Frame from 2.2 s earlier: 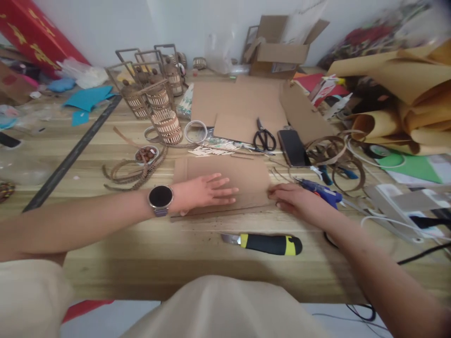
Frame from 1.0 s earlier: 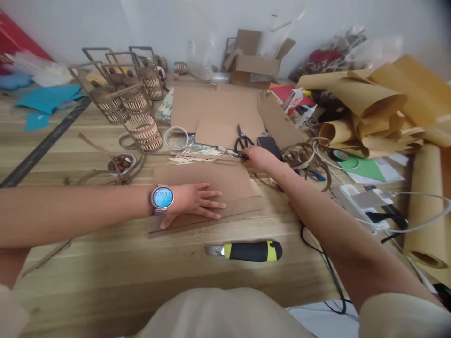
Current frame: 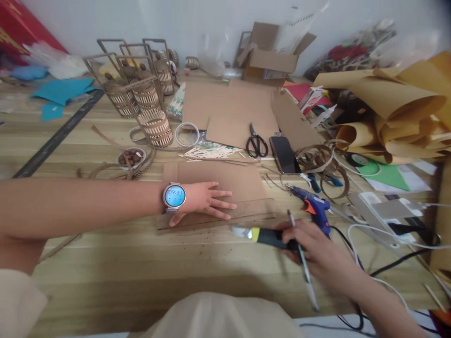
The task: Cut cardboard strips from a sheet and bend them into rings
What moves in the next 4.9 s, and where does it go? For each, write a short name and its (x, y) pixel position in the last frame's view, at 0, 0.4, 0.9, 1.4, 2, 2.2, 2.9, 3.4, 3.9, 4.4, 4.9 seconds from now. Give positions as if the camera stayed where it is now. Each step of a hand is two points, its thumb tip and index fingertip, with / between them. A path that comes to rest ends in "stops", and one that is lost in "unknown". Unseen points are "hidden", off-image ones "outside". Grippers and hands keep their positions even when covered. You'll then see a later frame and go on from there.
black and yellow utility knife: (271, 238) (230, 175) stops
black and clear pen: (302, 255) (247, 184) (280, 240) (266, 232) (270, 228) (333, 226) (277, 219) (278, 220) (315, 231) (283, 216) (318, 233)
left hand: (178, 222)/(229, 222) (179, 225)/(227, 219) (176, 220)/(228, 220) (172, 222)/(229, 219) (178, 221)/(229, 219) (179, 223)/(229, 219) (188, 219)/(226, 221) (209, 199)/(239, 215) (211, 199)/(240, 216) stops
right hand: (287, 244)/(284, 244) (242, 180)/(243, 177) (254, 220)/(245, 219) (241, 218)/(242, 230) (248, 216)/(247, 226) (298, 210)/(299, 218) (267, 210)/(263, 213) (268, 210)/(263, 212) (289, 209)/(281, 203) (279, 211)/(271, 215) (287, 215)/(272, 213)

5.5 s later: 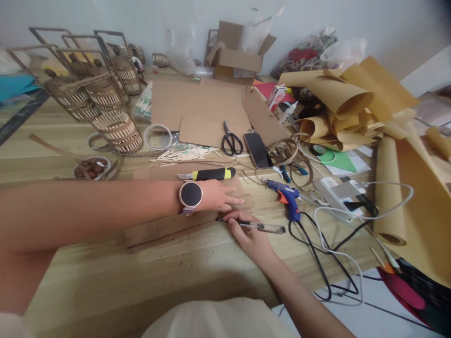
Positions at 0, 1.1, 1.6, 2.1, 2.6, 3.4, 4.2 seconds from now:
black and clear pen: (251, 225) (258, 213) (250, 239) (240, 216) (240, 214) (240, 215) (208, 246)
narrow cardboard strip: (190, 219) (190, 217) (193, 216) (181, 219) (181, 219) (184, 219) (190, 218)
left hand: (193, 205)/(224, 216) (166, 215)/(175, 230) (156, 220)/(188, 229) (163, 220)/(188, 229) (154, 231)/(190, 224) (160, 218)/(187, 226) (153, 219)/(199, 227)
right hand: (230, 218)/(224, 222) (248, 204)/(243, 205) (222, 226)/(213, 219) (229, 211)/(224, 207) (229, 211)/(226, 209) (229, 213)/(226, 209) (183, 240)/(179, 245)

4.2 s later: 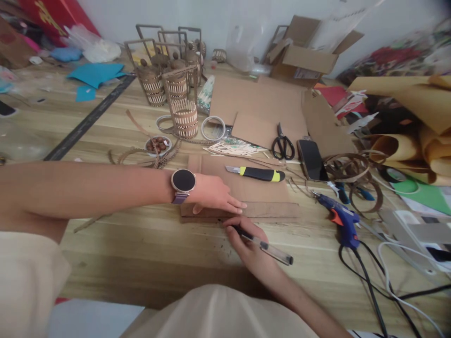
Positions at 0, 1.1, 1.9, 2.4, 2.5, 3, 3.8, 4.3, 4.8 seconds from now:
black and clear pen: (255, 240) (256, 253) (212, 237) (207, 236) (209, 237) (258, 248) (223, 232) (290, 211) (250, 177)
left hand: (200, 201)/(240, 220) (198, 203)/(237, 219) (197, 212)/(191, 218) unknown
right hand: (230, 227)/(225, 230) (230, 231)/(224, 224) (194, 227)/(189, 226) (190, 226)/(183, 225) (193, 226)/(185, 225) (229, 228)/(225, 228) (205, 224)/(199, 224) (290, 205)/(286, 200) (256, 177)/(251, 167)

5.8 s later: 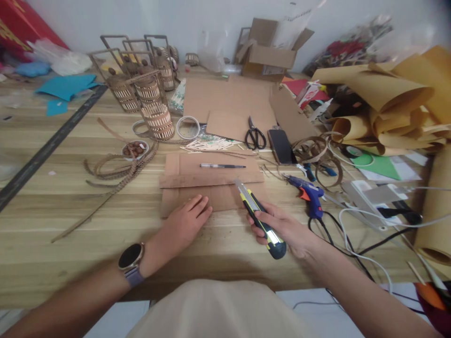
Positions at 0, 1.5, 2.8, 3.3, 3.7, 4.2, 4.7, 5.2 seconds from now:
black and yellow utility knife: (260, 220) (244, 205) (246, 203) (253, 204) (260, 204) (243, 207) (244, 208) (255, 210)
left hand: (198, 216)/(209, 209) (211, 199)/(212, 178) (211, 200)/(212, 180) (209, 199)/(212, 180) (209, 199)/(212, 179) (212, 194)/(215, 175) unknown
right hand: (251, 210)/(248, 211) (227, 208)/(223, 209) (239, 208)/(222, 207) (245, 208)/(233, 211) (249, 206)/(240, 210) (236, 208)/(226, 209) (241, 208)/(227, 209) (251, 210)/(236, 211)

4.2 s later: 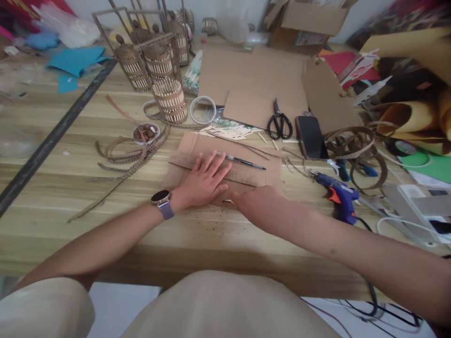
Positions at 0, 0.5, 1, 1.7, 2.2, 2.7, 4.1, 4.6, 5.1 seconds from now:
black and yellow utility knife: (262, 206) (264, 207) (275, 210) (286, 212) (298, 216) (311, 221) (340, 233) (312, 223) (314, 212)
right hand: (253, 204)/(241, 204) (259, 206)/(243, 204) (269, 208)/(252, 207) (276, 208)/(254, 205) (289, 211)/(262, 204) (304, 214)/(273, 206) (314, 224)/(308, 223) (281, 215)/(271, 202) (282, 208)/(277, 194)

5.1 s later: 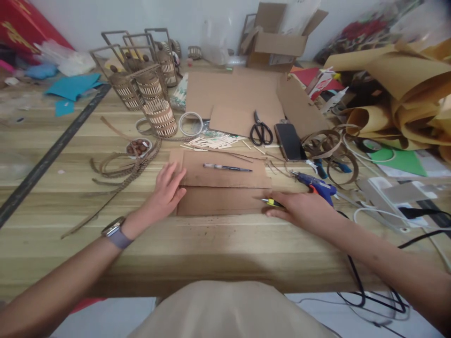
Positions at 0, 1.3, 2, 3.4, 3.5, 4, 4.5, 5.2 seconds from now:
black and yellow utility knife: (296, 209) (248, 204) (252, 205) (261, 203) (256, 205) (245, 205) stops
rectangular cardboard sheet: (217, 183) (221, 182) (221, 182) (220, 183) (220, 184) (225, 184) (231, 183) (231, 183)
left hand: (183, 189)/(187, 170) (209, 194)/(212, 176) (210, 195)/(213, 177) (209, 192)/(213, 175) (201, 190)/(206, 173) (203, 191)/(208, 178) (210, 190)/(215, 176) (212, 192)/(214, 177)
right hand: (268, 208)/(263, 195) (230, 209)/(222, 210) (236, 208)/(227, 212) (234, 209)/(231, 203) (230, 211)/(229, 203) (221, 211)/(224, 206) (220, 211)/(222, 207) (225, 210)/(217, 212)

